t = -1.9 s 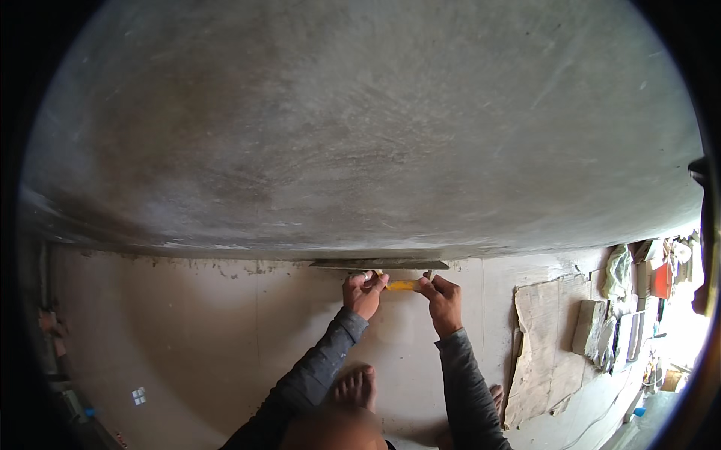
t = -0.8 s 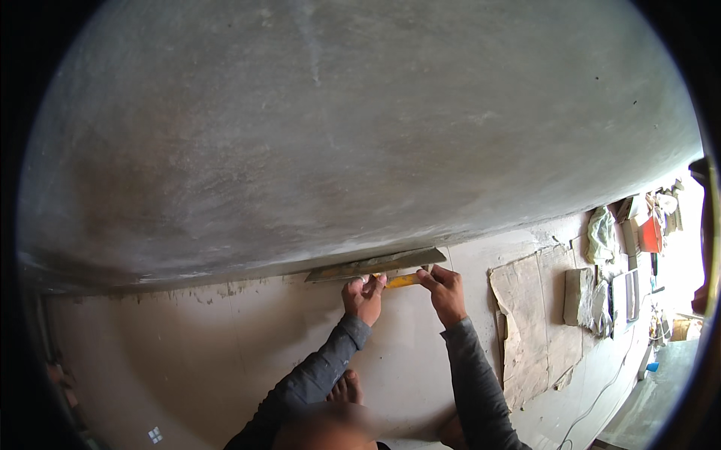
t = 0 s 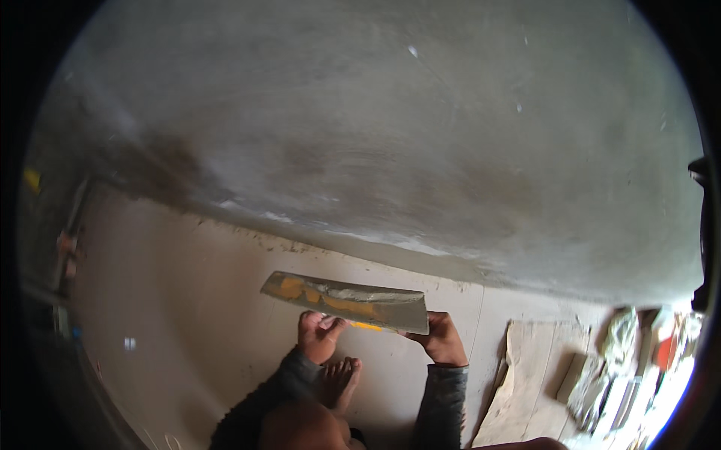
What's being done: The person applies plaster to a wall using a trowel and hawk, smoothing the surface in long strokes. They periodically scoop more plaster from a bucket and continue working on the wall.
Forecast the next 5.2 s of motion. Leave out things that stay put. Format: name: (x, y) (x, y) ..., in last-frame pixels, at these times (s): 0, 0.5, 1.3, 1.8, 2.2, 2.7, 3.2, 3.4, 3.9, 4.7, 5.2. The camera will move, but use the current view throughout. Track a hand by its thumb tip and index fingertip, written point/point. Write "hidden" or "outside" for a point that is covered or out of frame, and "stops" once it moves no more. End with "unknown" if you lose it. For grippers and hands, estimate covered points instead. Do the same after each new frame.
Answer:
long plastering trowel with yellow handle: (347, 304) (312, 290) (337, 269) (336, 274) (342, 262) (336, 269) (349, 280) (362, 278) (364, 265) (389, 277) (361, 282)
left hand: (346, 321)/(346, 315) (308, 309)/(306, 302) (335, 276)/(334, 280) (333, 282)/(330, 288) (342, 271)/(343, 273) (336, 278)/(333, 281) (348, 290)/(348, 290) (363, 287)/(359, 291) (358, 280)/(358, 274) (390, 287)/(390, 288) (360, 295)/(359, 288)
right hand: (400, 329)/(399, 319) (363, 314)/(358, 304) (362, 289)/(364, 294) (363, 292)/(364, 303) (370, 278)/(372, 293) (364, 284)/(369, 301) (382, 300)/(381, 307) (392, 296)/(392, 311) (403, 292)/(402, 296) (418, 291)/(415, 302) (396, 306)/(398, 302)

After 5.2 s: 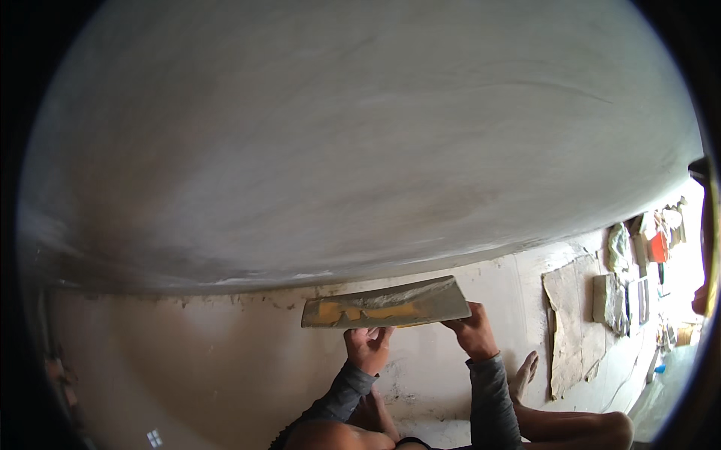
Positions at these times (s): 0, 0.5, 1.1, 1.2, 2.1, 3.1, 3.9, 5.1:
long plastering trowel with yellow handle: (385, 307) (317, 294) (315, 304) (313, 295) (314, 292) (260, 293) (262, 289) (255, 297)
left hand: (393, 323)/(387, 316) (320, 301)/(320, 303) (319, 311)/(318, 323) (317, 304)/(317, 310) (320, 302)/(320, 307) (259, 297)/(263, 293) (267, 293)/(272, 292) (265, 315)/(262, 302)
right hand: (440, 318)/(438, 311) (358, 305)/(361, 312) (357, 311)/(368, 326) (354, 306)/(366, 320) (364, 303)/(376, 320) (293, 302)/(307, 315) (298, 299)/(307, 311) (317, 315)/(320, 315)

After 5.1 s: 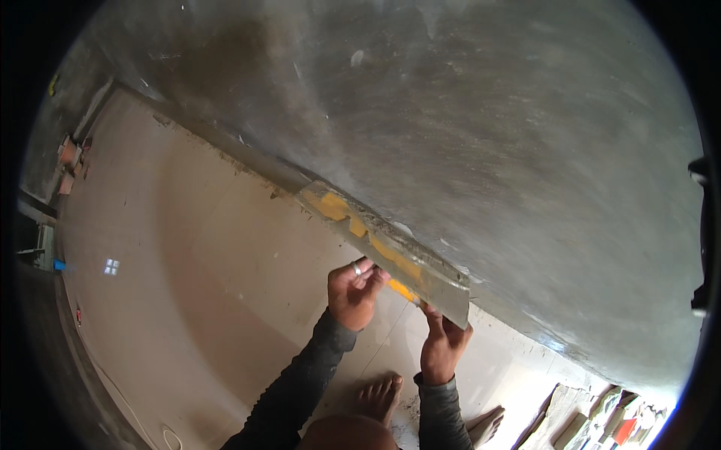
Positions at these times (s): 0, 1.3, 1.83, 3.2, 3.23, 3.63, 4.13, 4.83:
long plastering trowel with yellow handle: (384, 250) (381, 258) (390, 274) (437, 287) (440, 284) (450, 308) (457, 311) (496, 328)
left hand: (385, 273)/(387, 258) (378, 267)/(378, 260) (386, 284)/(387, 276) (436, 298)/(434, 300) (438, 298)/(436, 298) (451, 325)/(440, 325) (458, 321)/(454, 321) (487, 344)/(488, 336)
right hand: (434, 305)/(429, 305) (411, 290)/(410, 308) (420, 311)/(414, 316) (468, 319)/(463, 336) (470, 319)/(465, 336) (493, 349)/(491, 351) (481, 343)/(473, 349) (529, 365)/(524, 361)

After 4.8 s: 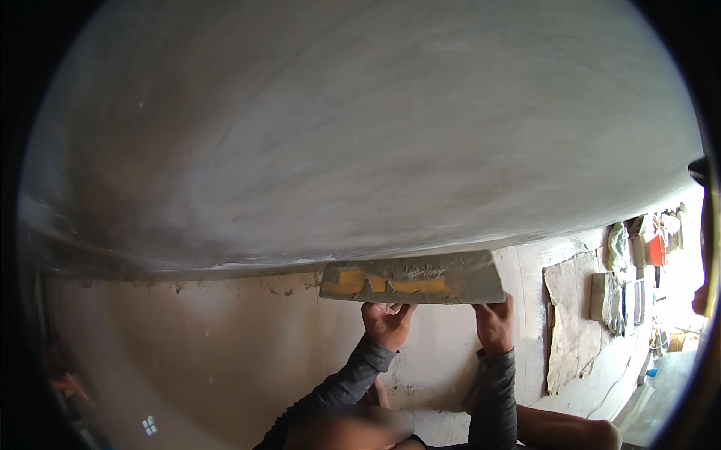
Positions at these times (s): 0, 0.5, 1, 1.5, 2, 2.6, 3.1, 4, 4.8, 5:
long plastering trowel with yellow handle: (410, 280) (431, 271) (463, 267) (458, 269) (489, 253) (343, 304) (238, 341) (125, 409) (150, 364) (147, 352)
left hand: (414, 300)/(408, 292) (433, 281)/(432, 280) (464, 284)/(458, 269) (460, 278)/(458, 276) (491, 272)/(485, 261) (361, 320)/(360, 312) (246, 354)/(242, 341) (141, 428)/(119, 408) (157, 380)/(148, 365) (152, 366)/(147, 354)
right hand: (473, 292)/(467, 290) (471, 279)/(462, 280) (514, 274)/(504, 272) (497, 276)/(490, 280) (536, 262)/(527, 260) (419, 313)/(415, 303) (292, 356)/(290, 347) (160, 379)/(146, 368) (178, 378)/(171, 367) (174, 370)/(171, 361)

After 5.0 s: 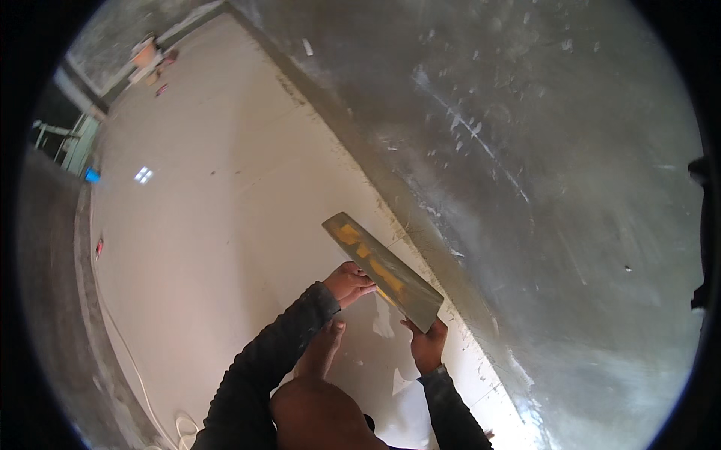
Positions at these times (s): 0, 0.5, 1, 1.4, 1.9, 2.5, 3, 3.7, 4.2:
long plastering trowel with yellow handle: (384, 270) (393, 270) (404, 282) (377, 257) (386, 239) (409, 232) (401, 239) (403, 233) (397, 249)
left hand: (371, 281)/(378, 268) (381, 277)/(391, 258) (389, 285)/(402, 279) (367, 265)/(372, 265) (372, 243)/(375, 241) (401, 235)/(402, 237) (391, 241)/(394, 242) (395, 235)/(397, 238) (387, 252)/(391, 251)
right hand: (408, 320)/(412, 312) (412, 312)/(417, 305) (420, 331)/(422, 322) (411, 298)/(409, 293) (400, 277)/(399, 274) (424, 269)/(415, 267) (413, 272)/(408, 270) (421, 270)/(409, 269) (414, 282)/(409, 281)

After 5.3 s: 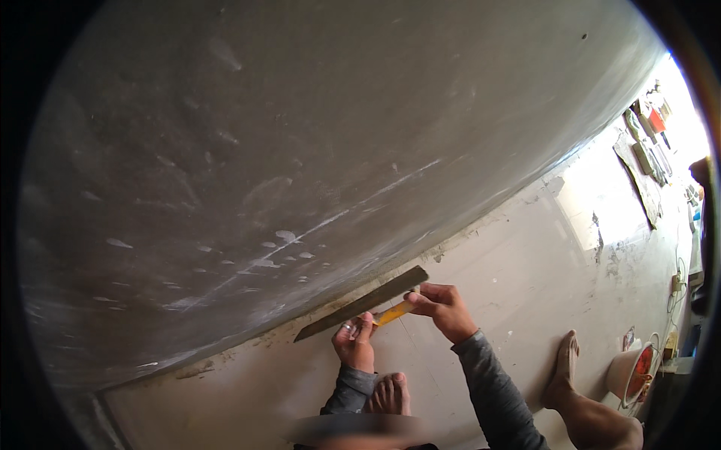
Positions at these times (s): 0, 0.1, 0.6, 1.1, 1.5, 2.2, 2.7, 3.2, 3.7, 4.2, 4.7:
long plastering trowel with yellow handle: (365, 304) (351, 294) (381, 302) (382, 278) (401, 282) (414, 258) (425, 288) (342, 305) (334, 318) (308, 318) (301, 343)
left hand: (368, 312)/(369, 311) (352, 307)/(357, 307) (385, 314)/(384, 310) (388, 287)/(390, 286) (403, 301)/(385, 281) (423, 265)/(424, 266) (429, 306)/(417, 289) (347, 314)/(349, 315) (345, 334)/(342, 333) (315, 324)/(319, 330) (310, 352)/(312, 351)
right hand: (412, 294)/(407, 295) (398, 289)/(394, 291) (426, 295)/(422, 298) (428, 267)/(426, 277) (470, 271)/(463, 268) (461, 244)/(457, 253) (479, 280)/(474, 273) (383, 305)/(395, 313) (393, 315)/(390, 309) (350, 316)/(361, 324) (351, 341)/(349, 335)

